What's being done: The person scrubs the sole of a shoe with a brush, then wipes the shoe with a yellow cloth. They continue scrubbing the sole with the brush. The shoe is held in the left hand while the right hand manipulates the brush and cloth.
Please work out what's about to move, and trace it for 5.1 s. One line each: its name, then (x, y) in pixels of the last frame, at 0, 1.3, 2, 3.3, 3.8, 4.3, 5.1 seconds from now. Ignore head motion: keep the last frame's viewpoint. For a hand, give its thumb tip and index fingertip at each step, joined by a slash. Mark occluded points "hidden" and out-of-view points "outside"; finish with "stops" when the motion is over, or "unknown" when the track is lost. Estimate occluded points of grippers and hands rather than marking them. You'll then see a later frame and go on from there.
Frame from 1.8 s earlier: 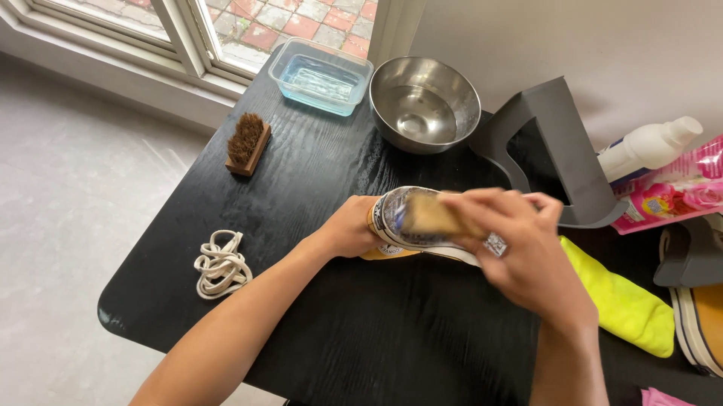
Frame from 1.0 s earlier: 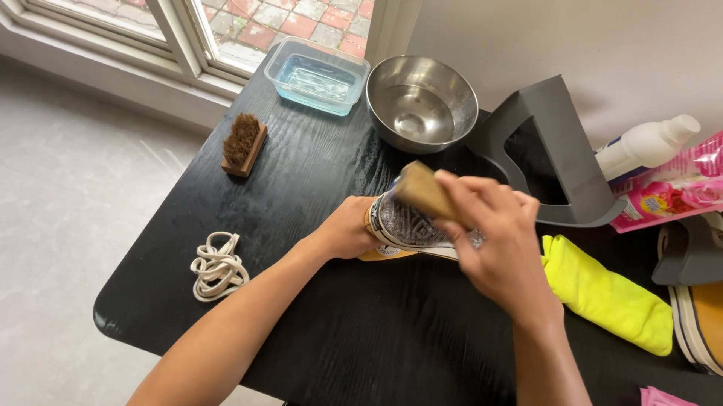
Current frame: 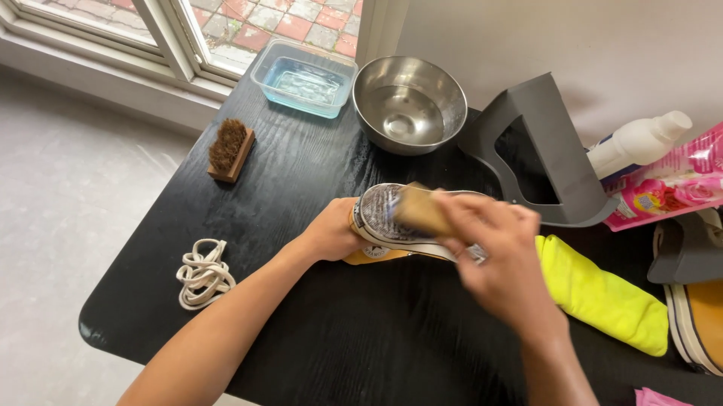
yellow canvas sneaker with brown sole: (411, 233) (415, 219) (429, 225) (417, 231) (421, 212) (419, 212) (424, 226)
wooden brush with blue bristles: (428, 213) (447, 226) (509, 240) (443, 210) (432, 235) (439, 232) (491, 252)
right hand: (444, 244)/(435, 195) (465, 249)/(447, 210) (531, 251)/(513, 217) (458, 230)/(450, 191) (452, 258)/(437, 216) (461, 255)/(447, 215) (502, 276)/(491, 241)

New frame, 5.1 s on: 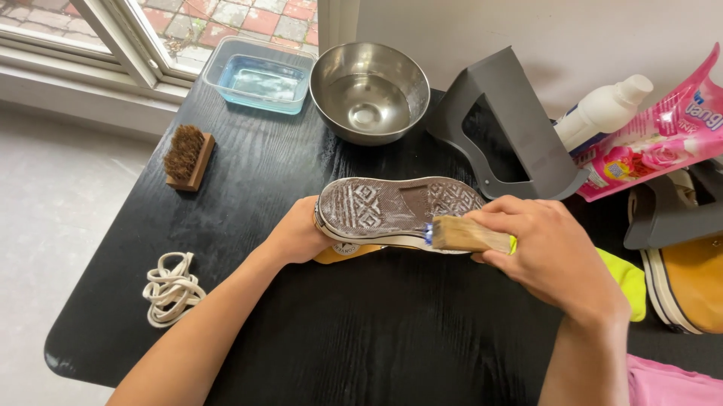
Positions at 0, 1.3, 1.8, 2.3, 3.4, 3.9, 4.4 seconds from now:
yellow canvas sneaker with brown sole: (398, 214) (401, 205) (378, 229) (392, 218) (372, 211) (372, 211) (368, 214)
wooden brush with blue bristles: (465, 235) (364, 225) (381, 195) (468, 192) (472, 227) (447, 247) (469, 247)
left hand: (354, 233)/(348, 224) (355, 232)/(349, 229) (348, 236)/(340, 233) (340, 232)/(331, 225) (335, 227)/(340, 210) (327, 229)/(338, 206) (324, 232)/(330, 213)
right hand: (479, 257)/(465, 223) (375, 250)/(365, 203) (386, 225)/(385, 173) (466, 206)/(477, 167) (477, 249)/(491, 212) (456, 266)/(463, 230) (475, 267)/(478, 231)

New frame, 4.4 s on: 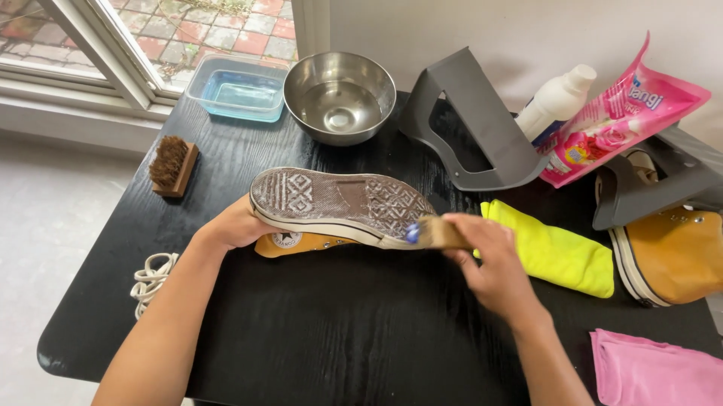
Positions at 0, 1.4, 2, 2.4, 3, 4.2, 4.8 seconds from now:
yellow canvas sneaker with brown sole: (342, 209) (350, 220) (359, 237) (355, 240) (361, 234) (364, 234) (371, 242)
wooden brush with blue bristles: (438, 233) (436, 218) (449, 204) (426, 219) (435, 208) (459, 215) (411, 229)
left hand: (301, 227)/(307, 209) (304, 232)/(286, 238) (295, 247)/(330, 234) (303, 249)/(335, 224) (315, 250)/(305, 249) (310, 249)/(297, 249) (305, 251)/(311, 256)
right hand: (446, 252)/(445, 218) (442, 239)/(451, 205) (458, 225)/(467, 197) (441, 241)/(446, 213) (444, 230)/(454, 204) (460, 232)/(474, 193) (440, 238)/(425, 221)

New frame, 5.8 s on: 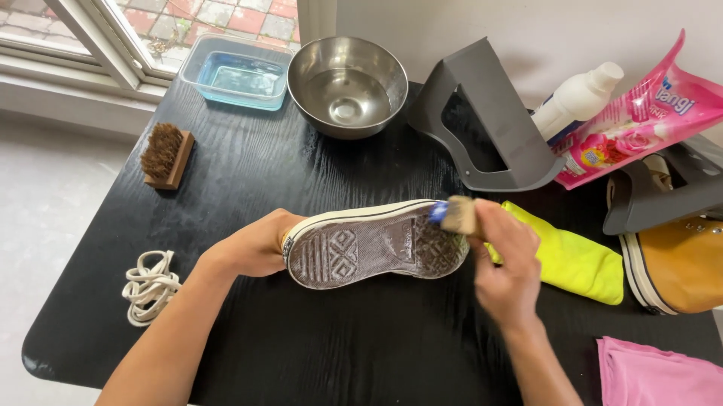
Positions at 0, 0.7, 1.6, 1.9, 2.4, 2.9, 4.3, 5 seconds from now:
yellow canvas sneaker with brown sole: (376, 242) (374, 241) (359, 232) (361, 234) (361, 239) (357, 244) (350, 230) (356, 243)
wooden brush with blue bristles: (458, 217) (392, 255) (460, 209) (449, 207) (419, 219) (343, 228) (311, 196) (304, 229)
left hand: (308, 258)/(302, 259) (309, 257)/(318, 264) (299, 247)/(283, 251) (305, 249)/(281, 255) (308, 252)/(285, 253) (301, 250)/(296, 250) (321, 238)/(324, 232) (313, 241)/(309, 241)
right hand: (465, 232)/(477, 206) (424, 265)/(413, 247) (464, 226)/(481, 198) (455, 228)/(471, 199) (432, 238)/(439, 213) (360, 243)/(356, 215) (330, 217)/(319, 180) (324, 251)/(299, 209)

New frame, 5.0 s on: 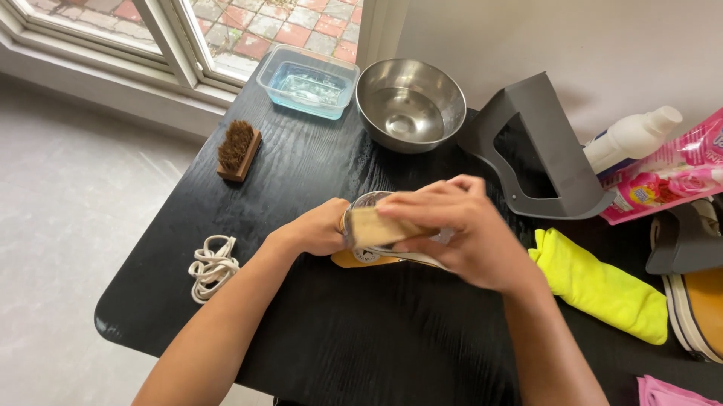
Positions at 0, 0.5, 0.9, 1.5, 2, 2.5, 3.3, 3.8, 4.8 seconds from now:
yellow canvas sneaker with brown sole: (401, 250) (400, 241) (400, 246) (413, 227) (416, 216) (415, 223) (421, 233) stops
wooden brush with blue bristles: (378, 227) (382, 208) (370, 226) (426, 226) (407, 232) (409, 232) (442, 194) (432, 188) (419, 191)
left hand: (360, 244)/(357, 243) (366, 246)/(366, 241) (371, 237)/(380, 232) (371, 238)/(365, 235) (371, 237)/(361, 239) (371, 239)/(364, 240) (377, 246)/(376, 238) (378, 248)/(378, 238) (379, 247)/(384, 231)
right hand: (392, 250)/(378, 208) (396, 233)/(387, 194) (391, 236)/(369, 211) (438, 249)/(433, 214) (420, 254)/(415, 217) (422, 255)/(417, 219) (451, 213)/(450, 176) (443, 209)/(439, 170) (430, 215)/(430, 174)

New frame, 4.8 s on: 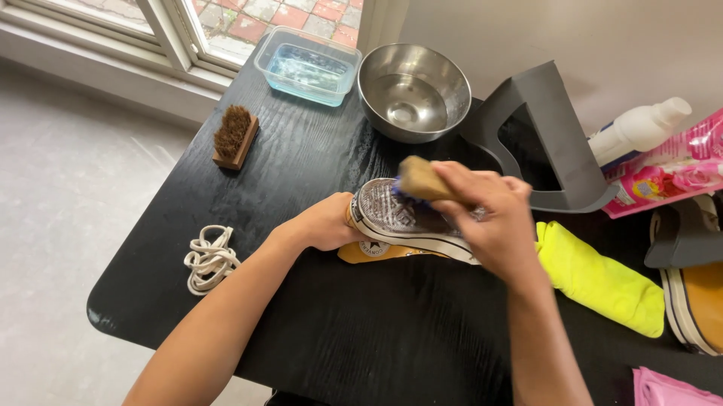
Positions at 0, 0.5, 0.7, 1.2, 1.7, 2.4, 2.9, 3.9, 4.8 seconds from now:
wooden brush with blue bristles: (424, 183) (424, 203) (458, 213) (461, 226) (441, 237) (394, 207) (408, 209) (436, 189) (450, 221)
left hand: (380, 239)/(385, 223) (378, 239)/(379, 226) (378, 239)/(377, 228) (375, 233)/(359, 233) (377, 234)/(360, 234) (375, 234)/(365, 234) stops
right hand: (435, 207)/(436, 165) (435, 229)/(432, 189) (474, 237)/(467, 198) (478, 249)/(470, 213) (457, 252)/(448, 222) (408, 226)/(401, 197) (423, 235)/(416, 197) (444, 214)/(450, 178) (449, 246)/(459, 213)

